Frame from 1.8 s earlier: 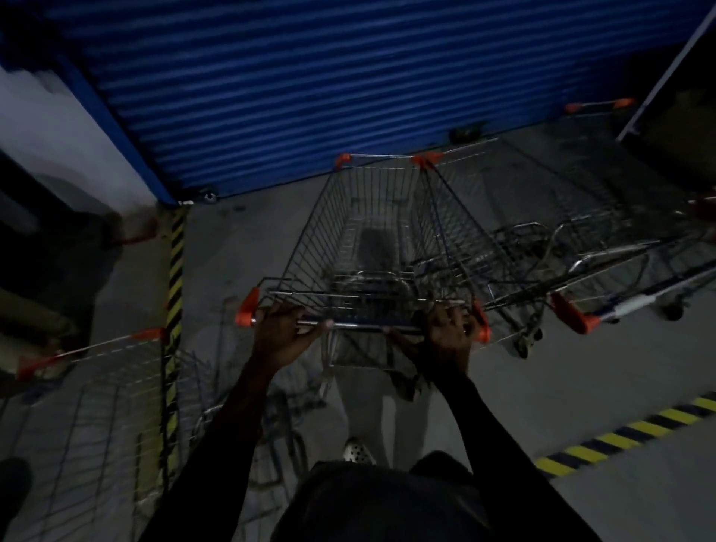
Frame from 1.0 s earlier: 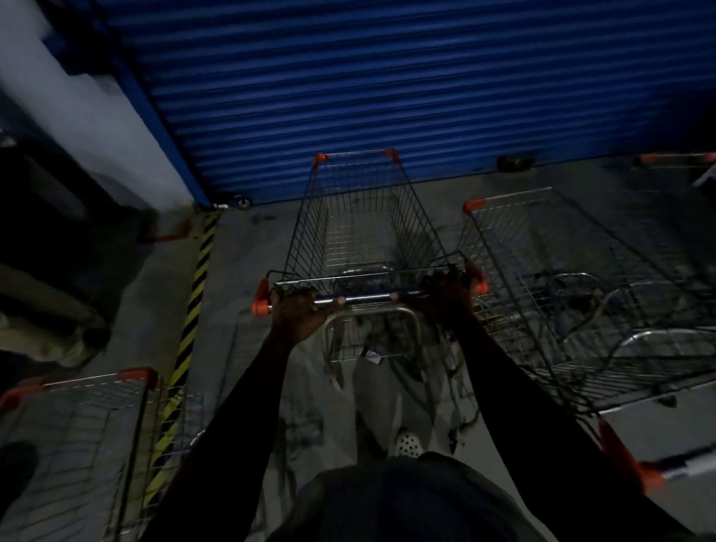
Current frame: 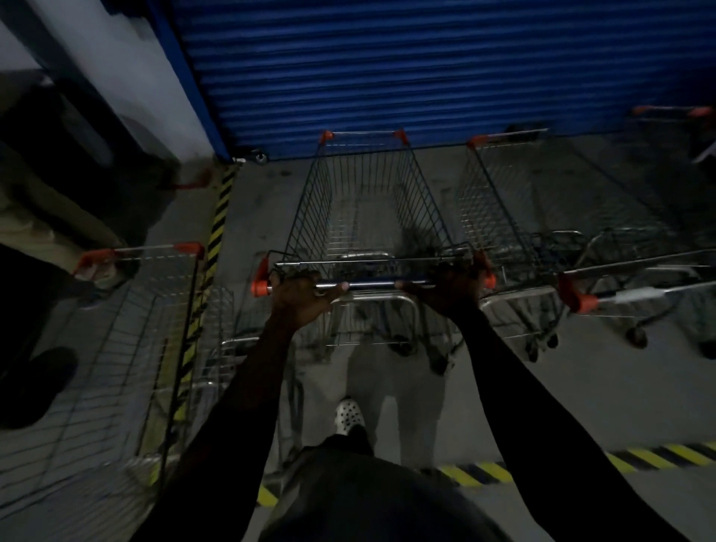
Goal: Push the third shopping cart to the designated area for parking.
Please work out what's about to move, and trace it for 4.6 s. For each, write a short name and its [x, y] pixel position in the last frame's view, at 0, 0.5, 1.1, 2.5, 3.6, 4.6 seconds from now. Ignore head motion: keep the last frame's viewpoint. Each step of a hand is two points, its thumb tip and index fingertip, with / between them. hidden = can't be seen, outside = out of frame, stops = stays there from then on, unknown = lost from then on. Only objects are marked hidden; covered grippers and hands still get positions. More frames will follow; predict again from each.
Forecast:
wire shopping cart with two orange front corners: [367, 224] [377, 359] [370, 501] [343, 541] [336, 525] [327, 529]
left hand: [346, 285]/[317, 294] [356, 463]/[313, 452] outside outside outside outside
right hand: [393, 305]/[428, 273] [424, 454]/[471, 456] outside outside outside outside

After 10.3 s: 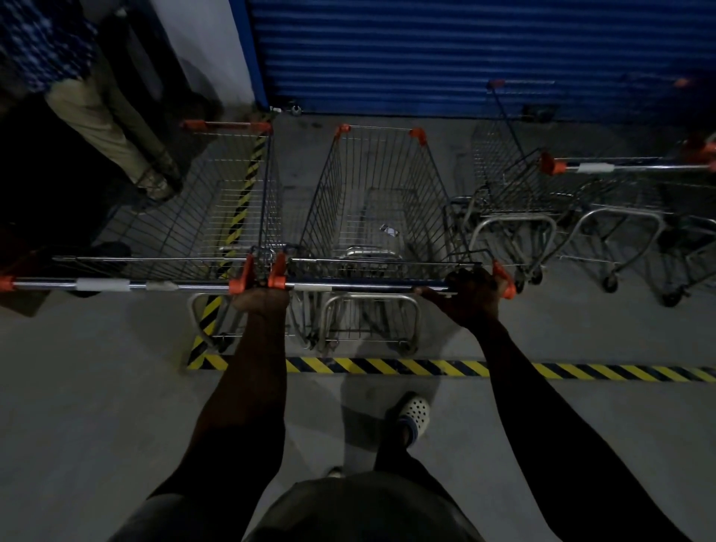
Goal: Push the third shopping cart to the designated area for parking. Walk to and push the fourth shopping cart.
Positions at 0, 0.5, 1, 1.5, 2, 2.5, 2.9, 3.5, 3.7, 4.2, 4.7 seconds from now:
wire shopping cart with two orange front corners: hidden [381, 221] [383, 222] [383, 223] [383, 223] [384, 223] [385, 222] [363, 227] stops

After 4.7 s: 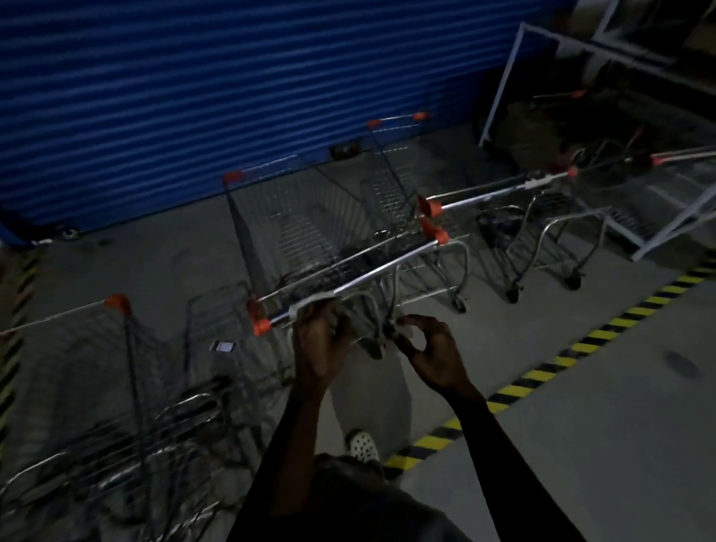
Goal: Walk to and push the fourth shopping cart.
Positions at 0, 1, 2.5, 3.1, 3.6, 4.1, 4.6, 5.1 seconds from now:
wire shopping cart with one orange front corner: [313, 246] [281, 207] [263, 267] [286, 331] [292, 369] [300, 385] stops
left hand: [341, 316]/[341, 302] [305, 233]/[282, 249] [285, 330]/[251, 351] [318, 451]/[274, 466] [337, 540]/[284, 537] outside outside outside
right hand: [396, 340]/[401, 323] [330, 220]/[341, 218] [315, 316]/[330, 299] [352, 425]/[373, 399] [374, 493]/[396, 454] [382, 530]/[411, 495] stops

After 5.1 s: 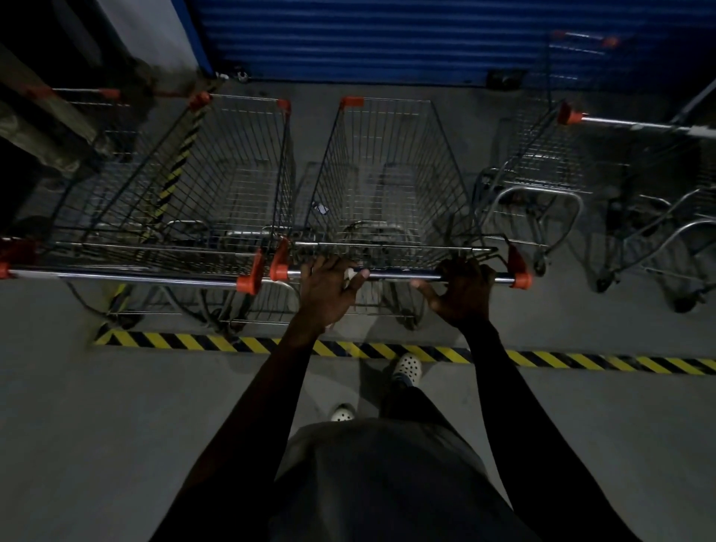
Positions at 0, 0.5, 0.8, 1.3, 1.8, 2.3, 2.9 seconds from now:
wire shopping cart with one orange front corner: [389, 201] [391, 197] [391, 204] [391, 199] [401, 182] [409, 199] [399, 210]
left hand: [362, 271]/[352, 274] [369, 259]/[356, 259] [371, 269]/[356, 267] [369, 264]/[357, 261] [382, 242]/[370, 242] [386, 267]/[370, 264] [380, 283]/[360, 279]
right hand: [416, 279]/[441, 279] [419, 263]/[444, 265] [422, 273]/[447, 272] [421, 269]/[447, 270] [430, 250]/[454, 252] [435, 272]/[461, 271] [430, 286]/[456, 287]

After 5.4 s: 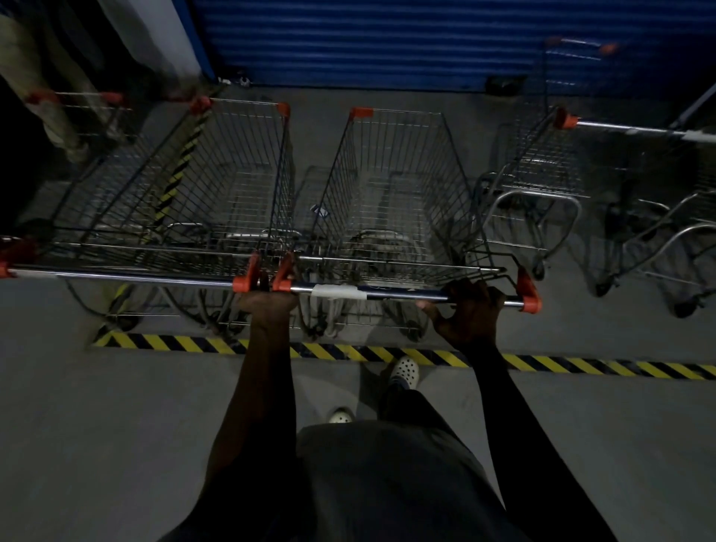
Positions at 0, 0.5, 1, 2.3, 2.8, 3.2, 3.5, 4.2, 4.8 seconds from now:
wire shopping cart with one orange front corner: hidden hidden [395, 221] [395, 221] [395, 223] [394, 222] [393, 222] [393, 216] [425, 211]

